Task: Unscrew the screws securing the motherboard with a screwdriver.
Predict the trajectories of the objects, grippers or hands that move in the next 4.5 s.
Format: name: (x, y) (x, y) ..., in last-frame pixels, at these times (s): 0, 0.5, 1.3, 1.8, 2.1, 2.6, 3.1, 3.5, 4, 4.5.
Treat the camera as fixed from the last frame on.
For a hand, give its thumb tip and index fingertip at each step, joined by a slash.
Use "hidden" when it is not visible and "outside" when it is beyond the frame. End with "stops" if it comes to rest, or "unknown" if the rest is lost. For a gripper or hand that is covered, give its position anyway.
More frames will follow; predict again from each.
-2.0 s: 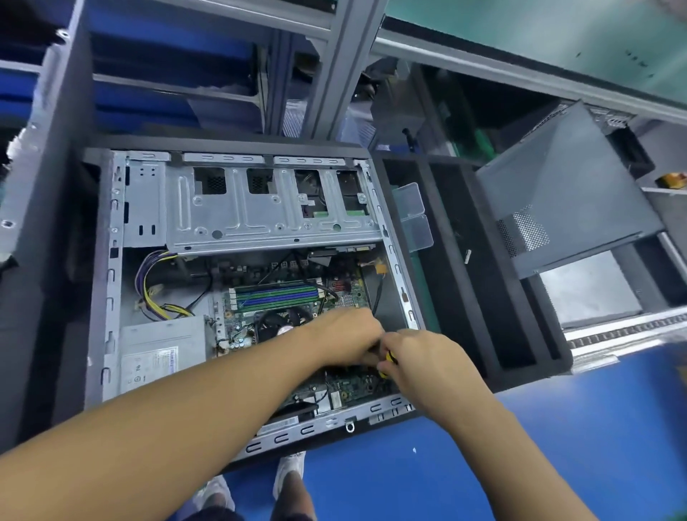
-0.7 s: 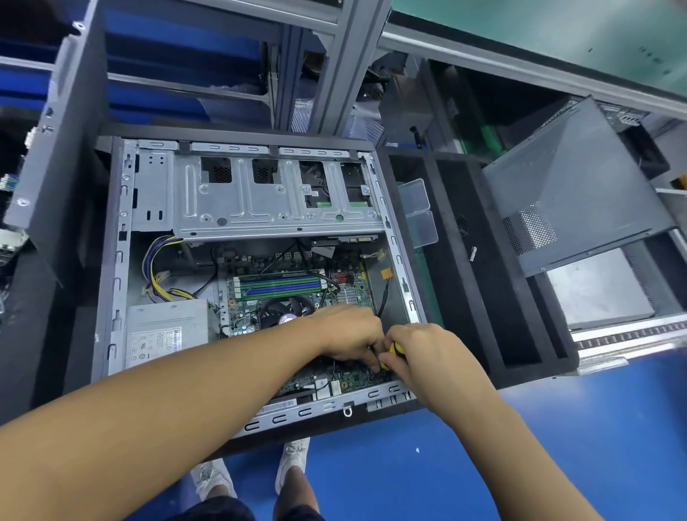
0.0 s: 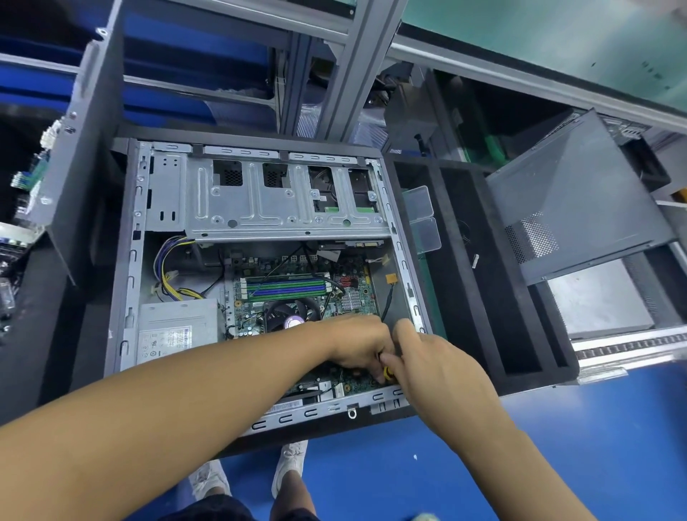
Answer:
yellow and black screwdriver: (389, 372) (396, 366) (401, 360) (404, 356) (409, 351) (409, 354) (406, 358) stops
left hand: (384, 373)/(377, 367) (386, 377)/(384, 369) (394, 376)/(399, 361) (396, 378)/(399, 356) (392, 377)/(389, 360) (388, 375)/(394, 359) (390, 375)/(399, 365) (391, 379)/(402, 367) (392, 377)/(396, 365) (394, 383)/(399, 363)
right hand: (381, 346)/(403, 350) (398, 351)/(410, 349) (399, 354)/(405, 345) (401, 342)/(415, 339) (389, 357)/(407, 341) (395, 356)/(407, 341) (403, 355)/(406, 345) (400, 350)/(406, 343) (401, 345)/(413, 342) (400, 343)/(418, 343)

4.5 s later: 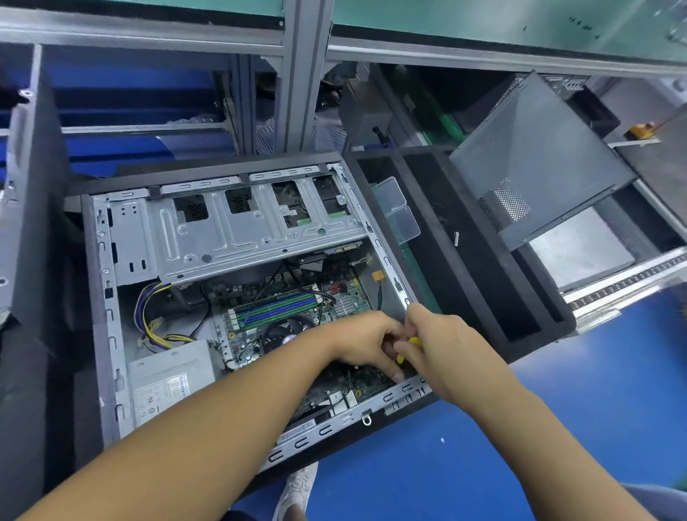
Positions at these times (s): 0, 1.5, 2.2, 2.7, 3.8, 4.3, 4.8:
yellow and black screwdriver: (405, 352) (405, 346) (406, 348) (408, 342) (423, 316) (484, 224) (586, 261)
left hand: (402, 378)/(402, 357) (396, 373)/(398, 351) (399, 372)/(399, 353) (399, 373)/(400, 351) (387, 356)/(383, 353) (400, 259)/(414, 269) (458, 291)/(470, 301)
right hand: (397, 338)/(416, 334) (402, 332)/(408, 326) (401, 344)/(405, 334) (392, 336)/(414, 329) (432, 291)/(449, 295) (540, 223)/(519, 226) (599, 264)/(603, 258)

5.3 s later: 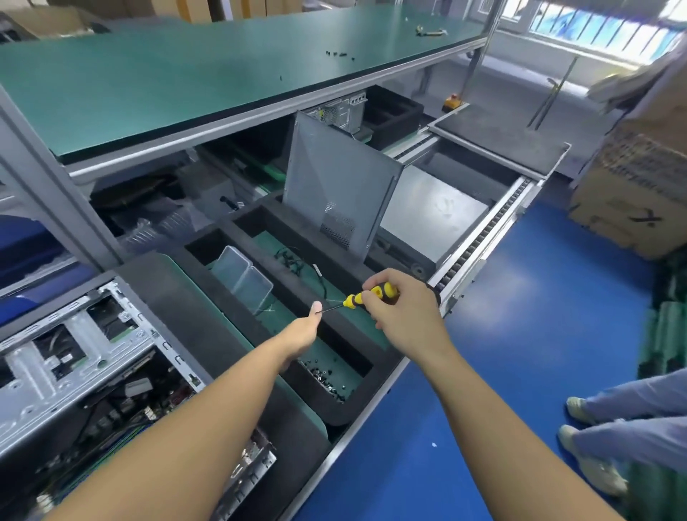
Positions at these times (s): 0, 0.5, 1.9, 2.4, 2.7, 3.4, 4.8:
yellow and black screwdriver: (356, 299) (207, 310) outside outside outside hidden outside
left hand: (316, 300)/(308, 321) (192, 332)/(205, 332) outside outside outside outside outside
right hand: (366, 291)/(364, 292) (229, 273)/(235, 292) outside/(1, 490) outside outside outside outside

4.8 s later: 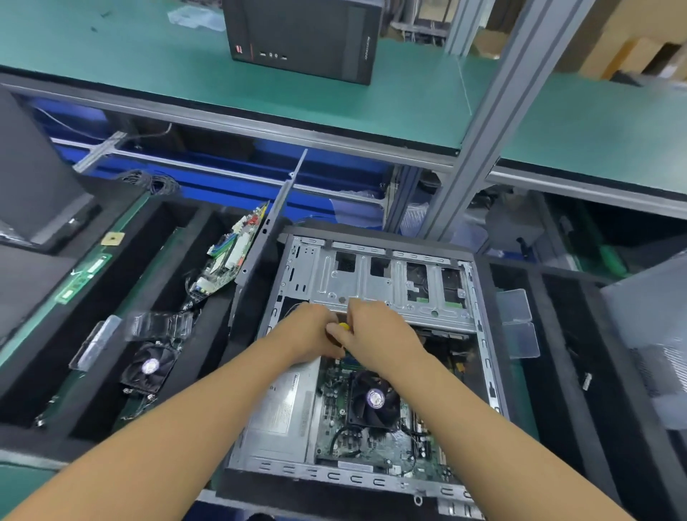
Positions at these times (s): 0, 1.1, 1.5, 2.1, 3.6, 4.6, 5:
yellow and black screwdriver: (342, 327) (335, 327) (339, 327) hidden (339, 325) (400, 350) (414, 360)
left hand: (339, 349)/(327, 346) (337, 353)/(331, 350) (331, 344)/(330, 344) (335, 350)/(334, 347) (334, 350)/(338, 345) (363, 385)/(353, 354) (344, 365)/(343, 370)
right hand: (332, 322)/(350, 316) (335, 319)/(346, 309) (330, 322)/(343, 306) (332, 323)/(345, 304) (336, 323)/(342, 311) (406, 324)/(412, 326) (420, 342)/(426, 343)

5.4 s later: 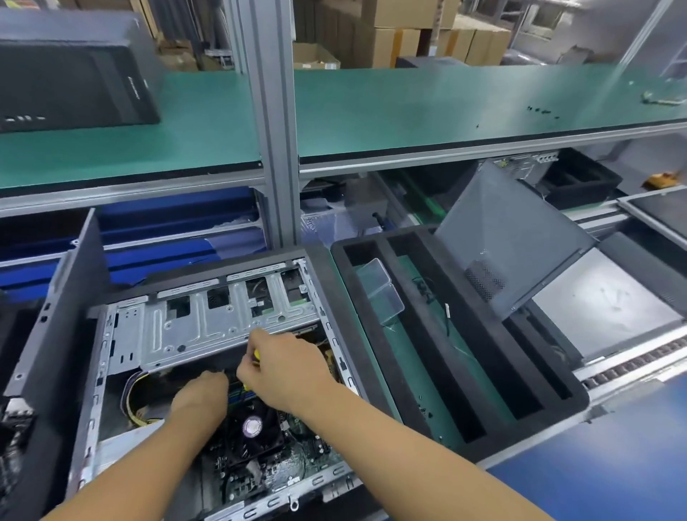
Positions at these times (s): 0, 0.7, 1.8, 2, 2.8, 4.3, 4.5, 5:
yellow and black screwdriver: (251, 371) (325, 318) (468, 354) (435, 319) (206, 373) (209, 466) stops
left hand: (209, 396)/(217, 382) (303, 337)/(297, 338) (435, 413)/(428, 406) (410, 366)/(407, 368) (193, 432)/(173, 438) (203, 437)/(201, 452) stops
right hand: (247, 352)/(256, 350) (326, 292)/(341, 302) (476, 344)/(490, 359) (438, 305)/(454, 315) (210, 350)/(221, 355) (198, 462)/(204, 447) stops

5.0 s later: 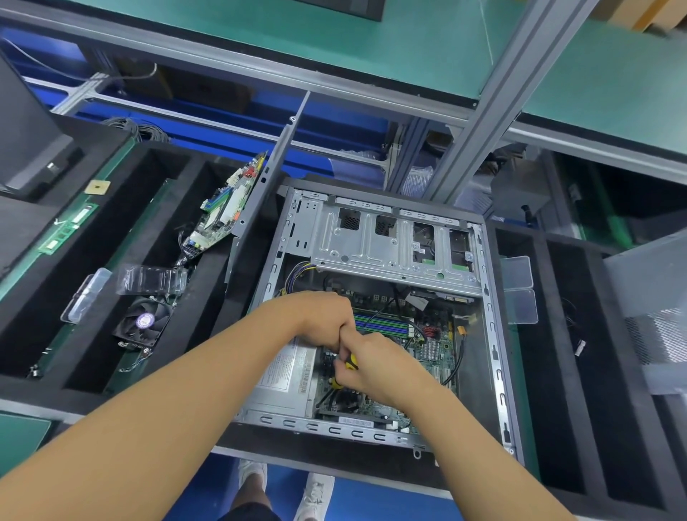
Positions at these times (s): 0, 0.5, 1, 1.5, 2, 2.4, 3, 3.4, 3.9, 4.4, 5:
yellow and black screwdriver: (343, 373) (320, 382) (323, 384) (327, 393) (328, 389) (337, 375) (337, 374) (339, 373) (336, 375) stops
left hand: (337, 343)/(343, 356) (335, 352)/(358, 358) (326, 344)/(355, 341) (323, 370)/(337, 359) (314, 377)/(329, 367) (335, 389)/(347, 349) (342, 402)/(335, 368) (336, 378)/(314, 366) (339, 382)/(320, 367) stops
right hand: (336, 362)/(343, 352) (304, 380)/(321, 366) (306, 394)/(313, 372) (326, 402)/(306, 390) (315, 396)/(317, 377) (335, 380)/(329, 374) (330, 375)/(328, 367) (328, 360)/(350, 372) (328, 353)/(354, 361) (326, 354)/(357, 357) (328, 358)/(352, 370)

